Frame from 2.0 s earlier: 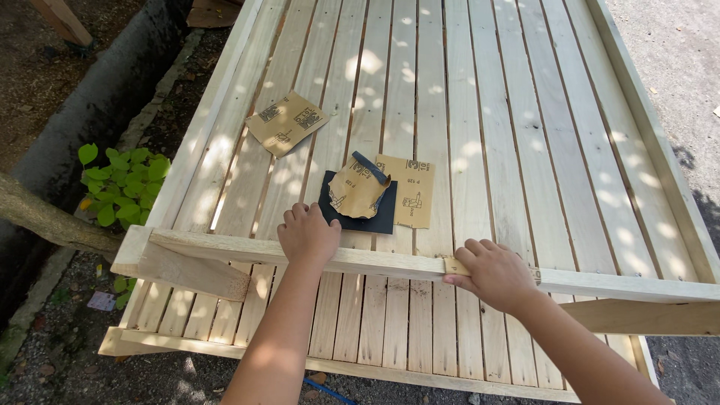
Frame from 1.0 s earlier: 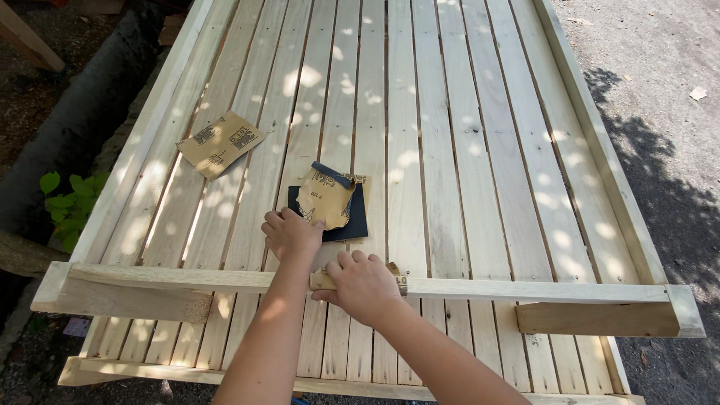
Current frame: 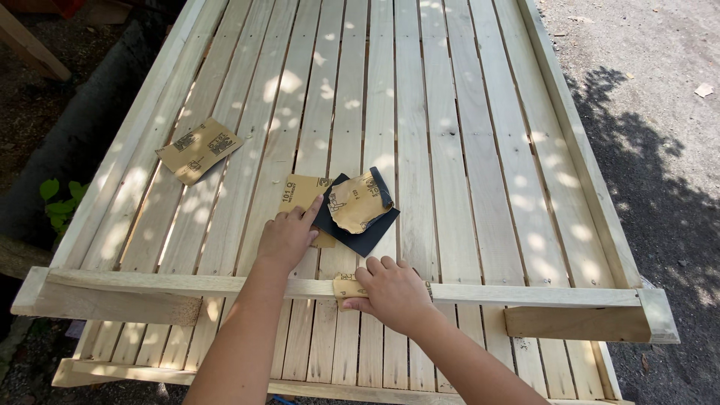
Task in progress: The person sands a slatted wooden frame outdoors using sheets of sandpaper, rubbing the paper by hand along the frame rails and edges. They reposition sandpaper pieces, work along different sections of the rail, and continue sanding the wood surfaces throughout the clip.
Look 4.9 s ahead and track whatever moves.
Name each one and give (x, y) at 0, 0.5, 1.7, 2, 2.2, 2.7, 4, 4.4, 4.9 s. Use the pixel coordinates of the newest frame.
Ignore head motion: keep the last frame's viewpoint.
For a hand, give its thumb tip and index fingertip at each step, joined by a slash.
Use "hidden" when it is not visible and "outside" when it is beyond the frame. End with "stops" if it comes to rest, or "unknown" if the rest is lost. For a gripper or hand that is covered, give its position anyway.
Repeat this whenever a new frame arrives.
worn folded tan sandpaper: (362, 287) (475, 292) (412, 288) (506, 294) (390, 290) (548, 302) (466, 281) (262, 274) (419, 280)
flat tan sandpaper sheet: (304, 206) (306, 208) (316, 211) (320, 208) (364, 199) (431, 198) (453, 202) stops
black sandpaper sheet: (356, 220) (372, 213) (515, 202) stops
torn crumpled sandpaper: (360, 201) (372, 193) (482, 192) stops
left hand: (322, 237)/(321, 192) (346, 230)/(349, 210) (324, 227)/(277, 218) (318, 221)/(296, 209) (354, 211)/(344, 201) (432, 206)/(428, 194) (288, 242)/(274, 227) (247, 233)/(243, 223) (267, 238)/(260, 217)
right hand: (345, 306)/(371, 280) (457, 310)/(478, 285) (402, 307)/(427, 284) (483, 311)/(506, 284) (376, 310)/(403, 284) (529, 319)/(542, 289) (463, 286)/(454, 259) (267, 279)/(277, 257) (424, 284)/(422, 260)

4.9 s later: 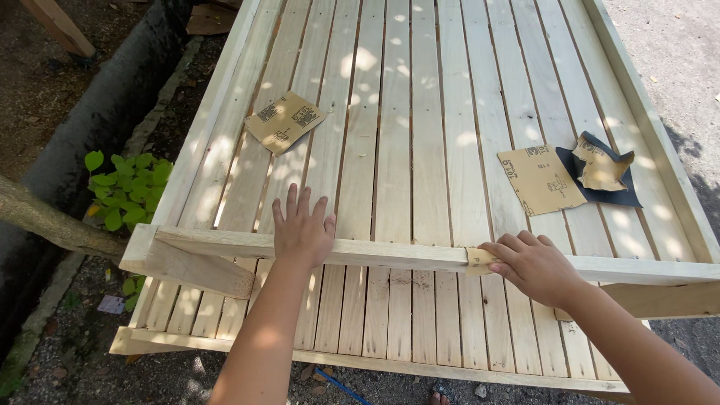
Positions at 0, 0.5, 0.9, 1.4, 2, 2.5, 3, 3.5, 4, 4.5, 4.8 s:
worn folded tan sandpaper: (486, 260) (354, 250) (454, 262) (426, 257) (347, 255) (455, 264) (447, 250) (502, 257) (518, 256) (383, 254) (578, 254)
left hand: (330, 215)/(320, 195) (328, 207)/(317, 181) (335, 210)/(326, 186) (330, 208)/(321, 183) (329, 212)/(323, 184) (334, 215)/(329, 188) (331, 213)/(323, 184) (331, 215)/(324, 187) stops
right hand: (488, 265)/(481, 243) (361, 256)/(365, 239) (457, 264)/(449, 241) (432, 259)/(431, 243) (341, 254)/(341, 236) (452, 262)/(457, 242) (446, 241)/(443, 232) (384, 279)/(392, 226) (507, 276)/(500, 233) (362, 281)/(347, 241) (539, 259)/(549, 234)

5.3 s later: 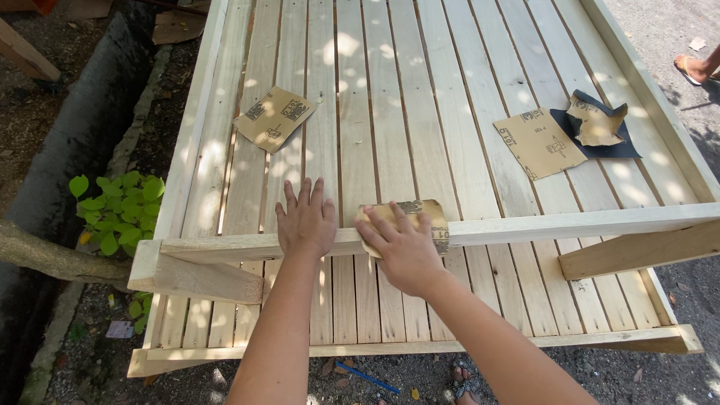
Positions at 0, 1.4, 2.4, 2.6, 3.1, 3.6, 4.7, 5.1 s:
worn folded tan sandpaper: (405, 225) (387, 227) (555, 212) (558, 219) (517, 215) (393, 225) (623, 221) (578, 221)
left hand: (327, 203)/(317, 180) (332, 201)/(319, 180) (332, 202)/(320, 182) (334, 201)/(323, 181) (331, 203)/(320, 183) (324, 202)/(310, 181) (371, 222)/(358, 194) (368, 220)/(352, 193)
right hand: (382, 255)/(361, 219) (375, 255)/(349, 221) (536, 227)/(522, 189) (532, 226)/(531, 192) (502, 236)/(482, 196) (379, 250)/(354, 215) (593, 233)/(581, 210) (491, 234)/(463, 214)

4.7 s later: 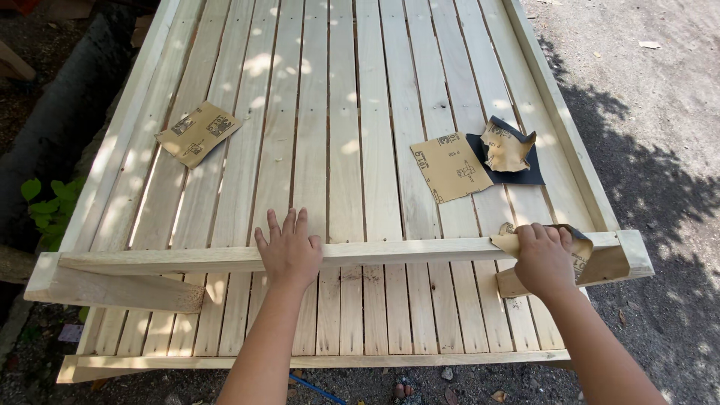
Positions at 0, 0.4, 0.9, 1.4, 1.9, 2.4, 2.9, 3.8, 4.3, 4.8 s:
worn folded tan sandpaper: (543, 245) (503, 244) (519, 204) (454, 205) (430, 232) (376, 236) (324, 244) (320, 256) (345, 252) (403, 248)
left hand: (309, 237)/(300, 208) (307, 235)/(294, 207) (301, 235)/(294, 214) (449, 241)/(444, 203) (403, 242)/(416, 233) (291, 212)/(289, 204) (286, 218)/(276, 203) (290, 213)/(283, 200) stops
right hand: (524, 255)/(515, 231) (423, 253)/(399, 232) (500, 227)/(515, 193) (456, 235)/(452, 216) (447, 241)/(445, 237) (384, 241)/(379, 236) (344, 251)/(332, 244) (327, 264)/(306, 248) (342, 262)/(333, 242) (364, 262)/(359, 240)

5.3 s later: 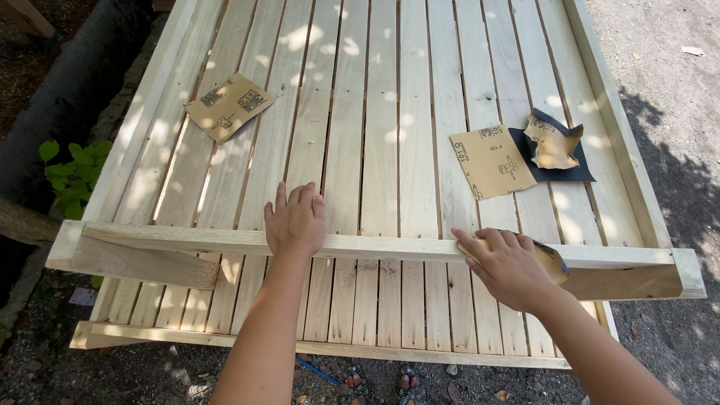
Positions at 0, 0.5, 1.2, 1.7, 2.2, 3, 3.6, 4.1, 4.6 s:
worn folded tan sandpaper: (518, 256) (512, 258) (282, 233) (275, 228) (297, 136) (390, 47) (403, 90) stops
tan sandpaper with rounded corner: (229, 107) (229, 107) (229, 107) (229, 107) (229, 107) (214, 100) (282, 117) (299, 216) (235, 217)
left hand: (316, 198)/(309, 183) (319, 201)/(314, 187) (211, 209)/(205, 194) (177, 216)/(168, 205) (253, 188)/(240, 171) (245, 145)/(224, 125) (256, 157)/(239, 146) (181, 222)/(160, 211) (178, 244)/(162, 232)
right hand: (462, 258)/(449, 225) (461, 258)/(478, 236) (247, 246)/(242, 220) (249, 260)/(220, 239) (302, 131)/(288, 118) (392, 79)/(390, 57) (309, 112)/(289, 127) (325, 234)/(267, 231) (258, 243)/(201, 221)

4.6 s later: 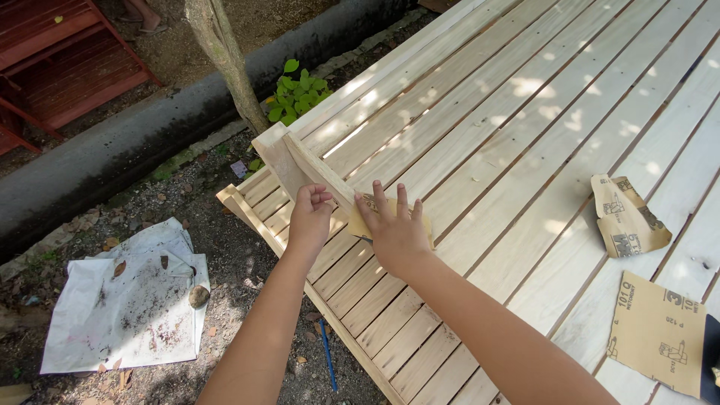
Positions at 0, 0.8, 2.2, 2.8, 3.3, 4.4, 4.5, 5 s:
tan sandpaper with rounded corner: (389, 223) (419, 253) (477, 308) (436, 271) (395, 236) (339, 179) (360, 198) (308, 157)
left hand: (329, 201)/(325, 184) (398, 248)/(384, 227) (359, 210)/(355, 200) (357, 201)/(350, 188) (344, 198)/(337, 186) (286, 191)/(275, 179) (287, 191)/(275, 179) (274, 188)/(262, 178)
right hand: (380, 244)/(356, 197) (416, 289)/(433, 235) (482, 324)/(447, 273) (439, 287)/(408, 240) (392, 245)/(373, 204) (324, 208)/(316, 172) (347, 231)/(337, 194) (300, 176)/(292, 139)

